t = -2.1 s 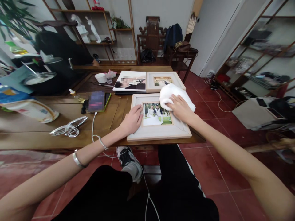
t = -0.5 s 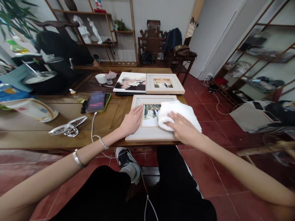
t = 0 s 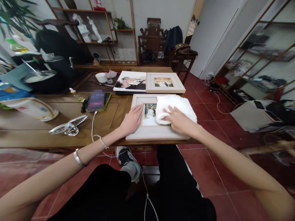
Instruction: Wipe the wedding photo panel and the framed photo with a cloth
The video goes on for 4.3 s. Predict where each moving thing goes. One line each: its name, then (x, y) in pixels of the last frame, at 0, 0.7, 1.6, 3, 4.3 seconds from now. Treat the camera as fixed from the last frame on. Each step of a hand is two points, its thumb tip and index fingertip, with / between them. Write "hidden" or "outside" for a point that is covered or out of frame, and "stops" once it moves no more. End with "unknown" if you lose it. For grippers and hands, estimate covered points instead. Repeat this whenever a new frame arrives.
white cloth: (176, 109) (171, 97) (169, 99) (154, 116) (146, 96)
left hand: (142, 114)/(144, 107) (142, 115)/(144, 107) (142, 115)/(144, 107) (133, 107)/(137, 101) (144, 115)/(145, 111)
right hand: (172, 121)/(163, 120) (168, 109)/(158, 102) (165, 110)/(154, 104) (146, 133)/(139, 127) (144, 103)/(137, 102)

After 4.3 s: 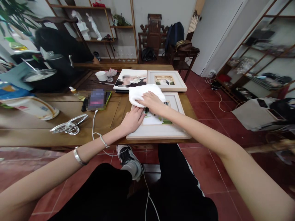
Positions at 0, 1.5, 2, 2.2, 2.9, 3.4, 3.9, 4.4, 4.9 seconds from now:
white cloth: (147, 95) (180, 106) (176, 105) (180, 127) (169, 95) (172, 124) (170, 94) (166, 125) (162, 100)
right hand: (145, 102)/(138, 101) (180, 120)/(167, 112) (175, 118)/(163, 113) (184, 144)/(163, 137) (167, 108)/(157, 104) (177, 141)/(156, 134) (168, 106)/(156, 101) (171, 142)/(151, 139) (161, 112)/(149, 109)

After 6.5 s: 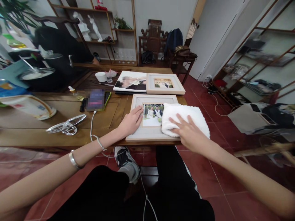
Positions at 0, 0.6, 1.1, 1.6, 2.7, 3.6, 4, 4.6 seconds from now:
white cloth: (184, 120) (147, 95) (189, 97) (181, 108) (184, 126) stops
framed wedding photo with green garden scene: (156, 115) (156, 116) (157, 116) (150, 114) (211, 90) (234, 69) (245, 58) (171, 82)
framed wedding photo with golden scene: (164, 83) (164, 83) (164, 83) (164, 83) (164, 83) (173, 75) (166, 94) (150, 118)
left hand: (143, 116)/(145, 110) (143, 116)/(146, 111) (139, 114)/(139, 104) (131, 104)/(132, 106) (155, 87)/(154, 87) (163, 81)/(161, 79) (140, 106)/(140, 101) (128, 133)/(126, 128)
right hand: (184, 135)/(167, 129) (153, 104)/(139, 102) (193, 112)/(186, 103) (190, 125)/(181, 118) (231, 114)/(235, 108) unknown

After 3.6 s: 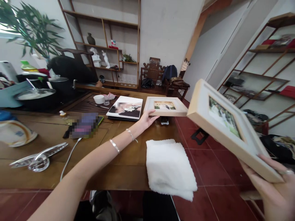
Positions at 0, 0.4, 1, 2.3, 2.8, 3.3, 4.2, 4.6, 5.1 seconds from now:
white cloth: (170, 167) (170, 167) (170, 167) (174, 157) (180, 149) (167, 141) (169, 125) (165, 131) (164, 128)
framed wedding photo with green garden scene: (215, 111) (224, 103) (164, 111) (157, 111) stops
framed wedding photo with golden scene: (165, 106) (155, 128) (138, 151) (128, 140) (131, 143) (143, 151) (144, 146) stops
left hand: (155, 111)/(153, 109) (126, 140)/(127, 134) (107, 173)/(108, 163) (89, 162)/(93, 150) (95, 164)/(100, 151) (117, 178)/(120, 170) (124, 148)/(132, 142) stops

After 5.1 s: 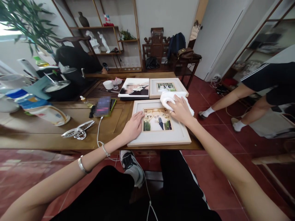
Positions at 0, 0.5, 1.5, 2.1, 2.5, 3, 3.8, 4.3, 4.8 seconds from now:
white cloth: (175, 101) (175, 103) (180, 114) (177, 108) (180, 116) (177, 114) (176, 126) (172, 105) (173, 130)
right hand: (171, 111)/(166, 104) (172, 114)/(164, 109) (177, 126)/(167, 120) (173, 118)/(168, 110) (177, 127)/(167, 120) (173, 126)/(165, 117) (180, 141)/(164, 133) (169, 117)/(160, 111) (178, 147)/(159, 141)

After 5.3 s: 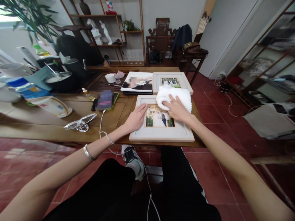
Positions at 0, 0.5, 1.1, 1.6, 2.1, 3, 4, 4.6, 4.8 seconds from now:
white cloth: (174, 99) (175, 126) (168, 110) (171, 113) (165, 114) (159, 114) (192, 98) (157, 97) (172, 97)
right hand: (172, 110)/(162, 104) (179, 144)/(159, 137) (168, 124)/(154, 121) (171, 125)/(155, 119) (163, 128)/(151, 127) (149, 131)/(141, 122) (192, 107)/(189, 95) (156, 106)/(149, 106) (171, 104)/(164, 107)

